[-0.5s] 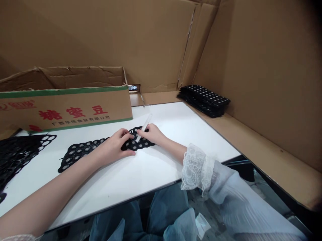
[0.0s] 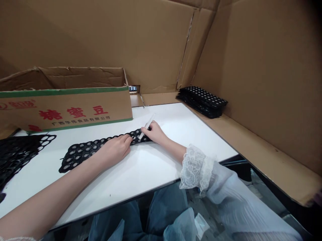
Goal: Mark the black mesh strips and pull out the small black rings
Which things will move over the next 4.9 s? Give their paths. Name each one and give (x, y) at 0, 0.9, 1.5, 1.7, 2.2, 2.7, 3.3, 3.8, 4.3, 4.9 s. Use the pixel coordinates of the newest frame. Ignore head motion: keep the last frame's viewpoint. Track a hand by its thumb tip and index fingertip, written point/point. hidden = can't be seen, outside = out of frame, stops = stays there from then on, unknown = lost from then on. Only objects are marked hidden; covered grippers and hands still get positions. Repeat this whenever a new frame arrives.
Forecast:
white marking pen: (146, 127) (141, 125) (144, 125) (146, 126) (147, 127) (150, 123) (163, 113) (184, 119) (185, 122) (180, 123)
black mesh strip: (107, 148) (107, 148) (109, 147) (110, 146) (112, 148) (122, 147) (139, 145) (156, 141) (157, 141) (150, 143)
left hand: (130, 145)/(131, 144) (129, 144)/(130, 142) (127, 148)/(131, 143) (125, 149)/(129, 146) (130, 147)/(131, 144) (140, 144)/(140, 144) (159, 135)/(157, 134) (173, 137)/(171, 136) (170, 141)/(168, 140) (165, 141)/(164, 138)
right hand: (142, 128)/(144, 132) (137, 125)/(139, 130) (138, 127)/(140, 130) (139, 127)/(140, 131) (141, 130)/(142, 132) (146, 128)/(147, 128) (160, 117)/(161, 122) (178, 123)/(180, 125) (179, 123)/(180, 124) (175, 125)/(176, 125)

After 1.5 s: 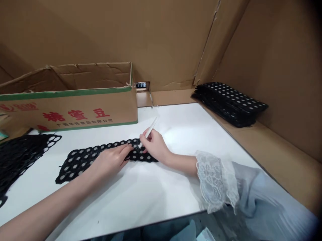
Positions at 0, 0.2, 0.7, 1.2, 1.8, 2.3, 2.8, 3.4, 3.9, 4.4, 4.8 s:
white marking pen: (148, 133) (150, 135) (151, 136) (156, 131) (172, 119) (199, 128) (200, 133) (193, 133) (190, 132) (191, 134) (198, 135)
black mesh strip: (107, 157) (108, 156) (111, 157) (121, 158) (140, 157) (161, 154) (162, 154) (154, 155) (155, 155) stops
left hand: (127, 158)/(133, 151) (126, 158)/(131, 154) (131, 156)/(133, 153) (143, 155)/(142, 154) (166, 147)/(164, 144) (183, 150)/(180, 147) (178, 154)/(176, 152) (172, 153)/(172, 149) (173, 150)/(169, 151) (171, 153)/(171, 151) (177, 156)/(171, 156)
right hand: (141, 136)/(143, 138) (142, 136)/(144, 139) (144, 139)/(145, 140) (150, 136)/(152, 136) (169, 124)/(169, 130) (191, 133)/(193, 135) (193, 134)/(194, 134) (187, 135)/(188, 134) (185, 139)/(186, 137) (185, 139)/(186, 138) (191, 137)/(193, 135)

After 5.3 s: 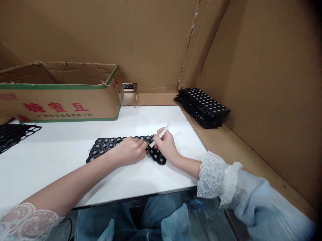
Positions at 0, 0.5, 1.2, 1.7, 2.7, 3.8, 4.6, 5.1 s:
white marking pen: (162, 133) (161, 132) (169, 127) (169, 125) (162, 129) (169, 138) (169, 136) (169, 135)
black mesh strip: (126, 147) (127, 147) (128, 148) (128, 148) (128, 148) (132, 146) stops
left hand: (145, 149)/(141, 151) (146, 145)/(142, 149) (145, 149)/(146, 145) (147, 147)/(149, 146) (148, 151)/(147, 148) (148, 152)/(148, 149) unknown
right hand: (155, 136)/(158, 136) (154, 138)/(157, 136) (161, 127)/(164, 128) (164, 124)/(163, 125) (162, 126)/(158, 128) (165, 140)/(166, 138) (165, 139)/(167, 137) (166, 137)/(166, 135)

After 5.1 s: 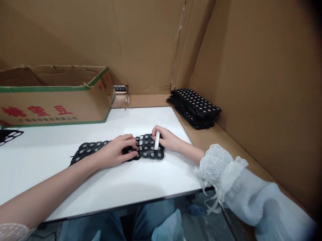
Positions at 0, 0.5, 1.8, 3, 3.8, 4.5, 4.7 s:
white marking pen: (157, 137) (156, 137) (158, 133) (164, 129) (159, 138) (164, 134) (167, 133)
left hand: (137, 153)/(137, 151) (138, 155)/(137, 152) (144, 138)/(148, 134) (145, 136)/(142, 140) (145, 137)/(145, 138) (144, 135)/(144, 138) (147, 139)/(145, 139)
right hand: (155, 139)/(154, 138) (148, 149)/(153, 136) (154, 133)/(154, 131) (157, 126)/(161, 133) (152, 137)/(158, 141) (156, 137)/(162, 139) (157, 136)/(161, 139)

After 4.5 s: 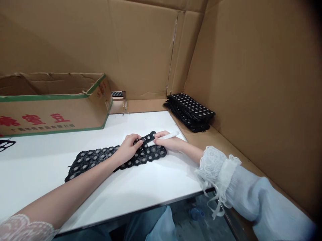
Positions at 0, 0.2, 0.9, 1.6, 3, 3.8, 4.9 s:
white marking pen: (163, 138) (165, 136) (164, 139) (158, 143) (166, 140) (163, 143) (164, 138)
left hand: (143, 140)/(143, 143) (146, 144)/(144, 144) (145, 145)/(141, 147) (146, 143)/(145, 144) (149, 153)/(147, 147) (148, 150)/(150, 144) (132, 135)/(127, 141)
right hand: (155, 141)/(161, 143) (156, 141)/(160, 143) (156, 141)/(162, 144) (151, 142)/(156, 146) (159, 146)/(166, 144) (155, 147)/(161, 148) (156, 140)/(161, 143)

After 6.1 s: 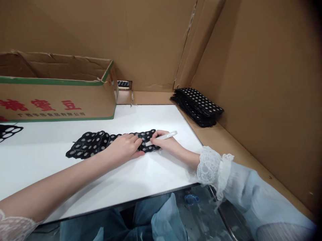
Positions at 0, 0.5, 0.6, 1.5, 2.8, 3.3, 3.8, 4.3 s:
white marking pen: (161, 138) (165, 132) (162, 129) (156, 133) (162, 132) stops
left hand: (145, 152)/(137, 148) (138, 149)/(136, 152) (138, 149)/(137, 151) (142, 148)/(140, 150) (140, 153)/(144, 153) (137, 153)/(142, 153) (137, 154)/(139, 153) (121, 131)/(118, 126)
right hand: (151, 141)/(153, 141) (153, 132)/(153, 136) (153, 131)/(152, 134) (148, 137)/(149, 143) (154, 133)/(154, 139) (153, 135)/(154, 140) (154, 134)/(154, 139) (155, 134)/(153, 134)

